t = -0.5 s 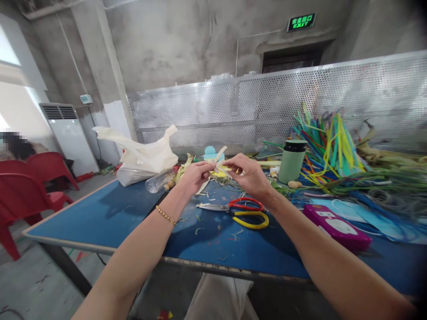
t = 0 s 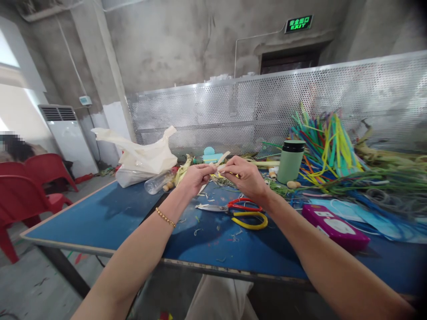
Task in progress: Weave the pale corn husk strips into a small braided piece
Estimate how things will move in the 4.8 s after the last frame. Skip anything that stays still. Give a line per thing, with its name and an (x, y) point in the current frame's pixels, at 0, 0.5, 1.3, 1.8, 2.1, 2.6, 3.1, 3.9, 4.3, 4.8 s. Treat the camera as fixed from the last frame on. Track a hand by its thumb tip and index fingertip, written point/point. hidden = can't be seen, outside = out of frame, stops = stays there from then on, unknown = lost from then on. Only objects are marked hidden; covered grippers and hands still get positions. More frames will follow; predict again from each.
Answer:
pale corn husk braid: (218, 169) (220, 171) (219, 179) (219, 180) (219, 179) (215, 175) (219, 174) (219, 181) stops
left hand: (219, 171)/(216, 170) (225, 176)/(222, 177) (224, 184)/(219, 186) (221, 185)/(220, 187) (219, 185)/(220, 186) (216, 179)/(216, 181) (217, 178)/(216, 180) (220, 187)/(216, 187) (219, 187)/(215, 190) (220, 189)/(214, 191)
right hand: (223, 172)/(218, 174) (225, 171)/(224, 172) (222, 179)/(223, 180) (221, 180)/(224, 181) (220, 179)/(224, 182) (232, 172)/(235, 176) (234, 170)/(229, 167) (222, 182)/(226, 186) stops

